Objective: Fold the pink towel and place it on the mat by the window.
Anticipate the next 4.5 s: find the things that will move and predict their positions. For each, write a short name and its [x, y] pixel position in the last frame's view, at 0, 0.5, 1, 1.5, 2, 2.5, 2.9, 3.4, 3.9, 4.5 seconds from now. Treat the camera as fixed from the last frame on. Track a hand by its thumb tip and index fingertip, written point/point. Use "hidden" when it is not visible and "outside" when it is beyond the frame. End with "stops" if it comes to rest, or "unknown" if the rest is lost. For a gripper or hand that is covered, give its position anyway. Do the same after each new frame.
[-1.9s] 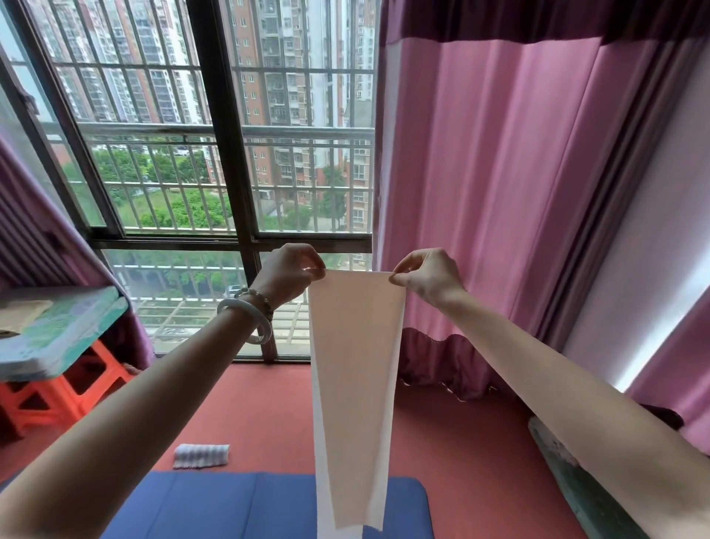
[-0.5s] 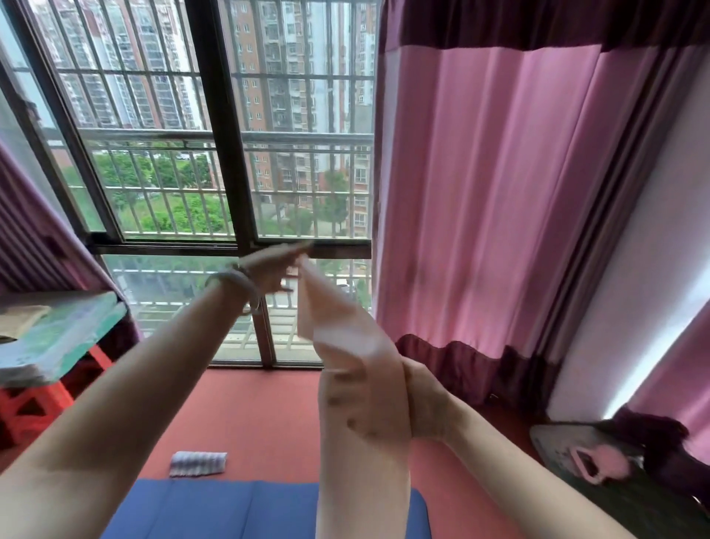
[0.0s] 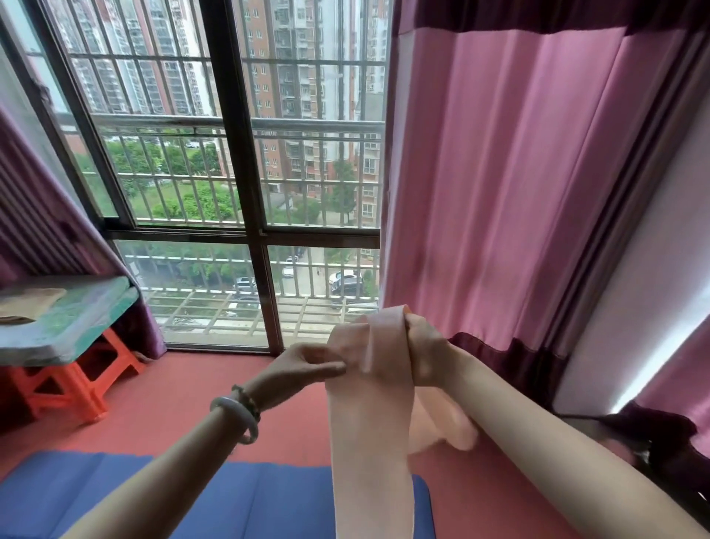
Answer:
pink towel: [373, 417] [346, 393] [364, 377] [378, 411] [366, 409] [362, 409] [352, 417] [368, 426] [372, 430] [371, 437]
left hand: [349, 367]/[350, 373] [326, 343]/[332, 328] [334, 300]/[336, 284] [342, 337]/[341, 320] [323, 360]/[336, 333] [332, 330]/[336, 313] [332, 356]/[342, 338] [337, 349]/[338, 337] [340, 367]/[347, 350] [342, 360]/[345, 358]
right hand: [381, 312]/[358, 327] [400, 319]/[393, 324] [380, 321]/[373, 317] [409, 342]/[405, 340] [389, 341]/[384, 325] [393, 335]/[393, 328] [395, 364]/[385, 349] [389, 355]/[386, 341] [405, 380]/[395, 373] [393, 393]/[395, 384]

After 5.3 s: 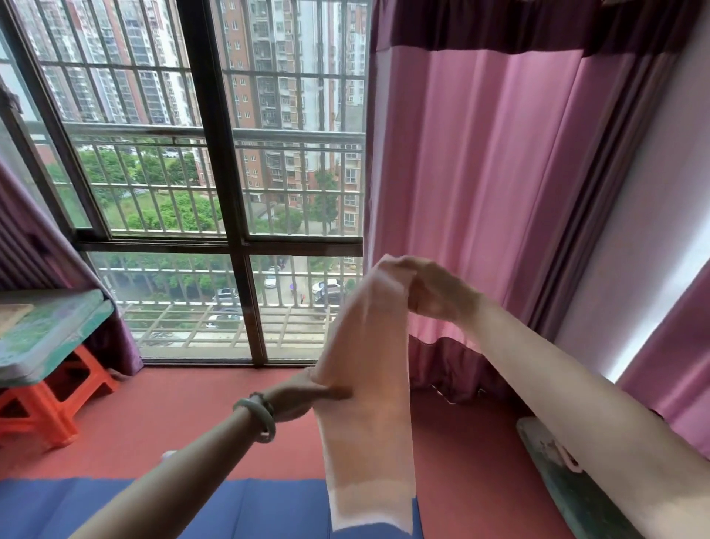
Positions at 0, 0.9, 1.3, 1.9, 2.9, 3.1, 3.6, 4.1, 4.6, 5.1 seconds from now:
pink towel: [366, 400] [320, 412] [340, 395] [337, 394] [330, 384] [343, 364] [332, 406] [347, 392] [342, 379] [393, 397]
left hand: [353, 402]/[357, 380] [307, 382]/[320, 363] [305, 347]/[302, 349] [306, 352]/[309, 331] [302, 332]/[295, 346] [290, 325]/[304, 325] [323, 351]/[327, 367] [317, 381]/[317, 361] [330, 344]/[329, 337] [341, 371]/[339, 402]
right hand: [386, 260]/[377, 270] [353, 371]/[344, 365] [364, 343]/[381, 333] [381, 350]/[364, 336] [351, 342]/[351, 342] [343, 292]/[338, 294] [367, 378]/[362, 373] [377, 385]/[376, 358] [378, 368]/[372, 345] [384, 354]/[388, 360]

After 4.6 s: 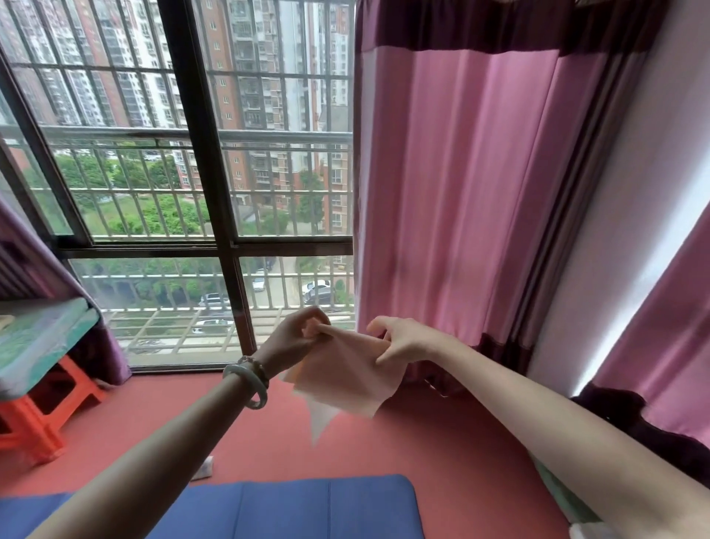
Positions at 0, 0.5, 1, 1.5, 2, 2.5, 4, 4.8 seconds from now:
pink towel: [343, 372] [393, 388] [449, 387] [606, 435] [620, 440] [616, 372] [615, 463] [604, 478]
left hand: [329, 339]/[329, 332] [341, 366]/[339, 397] [438, 381]/[442, 379] [599, 426]/[605, 425] [603, 428]/[599, 436] [611, 358]/[604, 363] [597, 448]/[602, 450] [595, 464]/[591, 452]
right hand: [377, 360]/[370, 338] [382, 346]/[387, 352] [480, 395]/[483, 393] [635, 438]/[616, 432] [657, 454]/[638, 436] [646, 385]/[641, 378] [631, 484]/[633, 481] [618, 497]/[628, 504]

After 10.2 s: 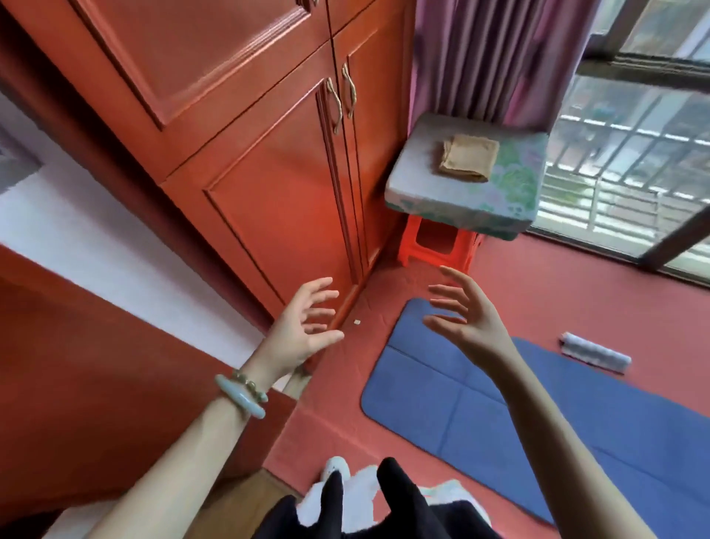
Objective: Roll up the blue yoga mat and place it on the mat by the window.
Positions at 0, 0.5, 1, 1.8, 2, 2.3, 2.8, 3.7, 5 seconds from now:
blue yoga mat with green underside: [555, 433] [555, 433] [555, 433] [555, 433] [555, 433] [479, 404] stops
left hand: [342, 334]/[332, 279] [350, 285]/[351, 250] [375, 296]/[379, 282] [381, 332]/[385, 332] [389, 333]/[393, 330] [396, 334]/[394, 329] [403, 337]/[410, 334] [409, 347]/[410, 338] [423, 345]/[424, 339]
right hand: [423, 320]/[438, 268] [422, 291]/[440, 258] [413, 297]/[425, 281] [386, 353]/[389, 351] [374, 353]/[386, 355] [381, 358]/[385, 357] [401, 368]/[400, 367] [395, 364]/[404, 365] [412, 369]/[415, 370]

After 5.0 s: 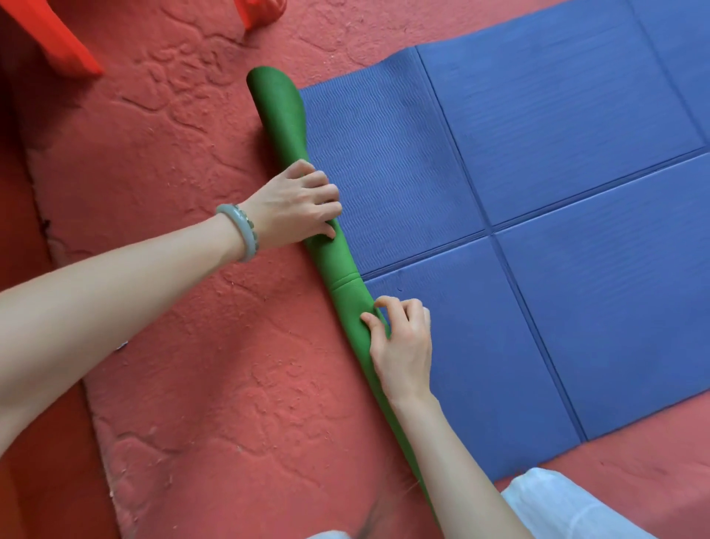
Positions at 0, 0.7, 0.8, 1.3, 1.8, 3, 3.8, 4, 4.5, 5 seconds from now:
blue yoga mat with green underside: [488, 239] [496, 238] [497, 238] [520, 236] [535, 238] [616, 212] outside outside outside [672, 149]
left hand: [336, 229]/[326, 212] [337, 216]/[340, 203] [348, 207]/[349, 197] [380, 200]/[381, 194] [366, 236]/[395, 202] [443, 225]/[466, 189] [480, 213]/[522, 176] [483, 216]/[523, 173] [452, 203]/[512, 170] [483, 176]/[533, 166]
right hand: [365, 313]/[375, 306] [383, 315]/[399, 300] [399, 306]/[412, 293] [404, 300]/[429, 308] [435, 291]/[445, 282] [445, 301]/[507, 274] [508, 296]/[555, 247] [513, 295]/[556, 246] [518, 291]/[550, 249] [532, 281]/[564, 243]

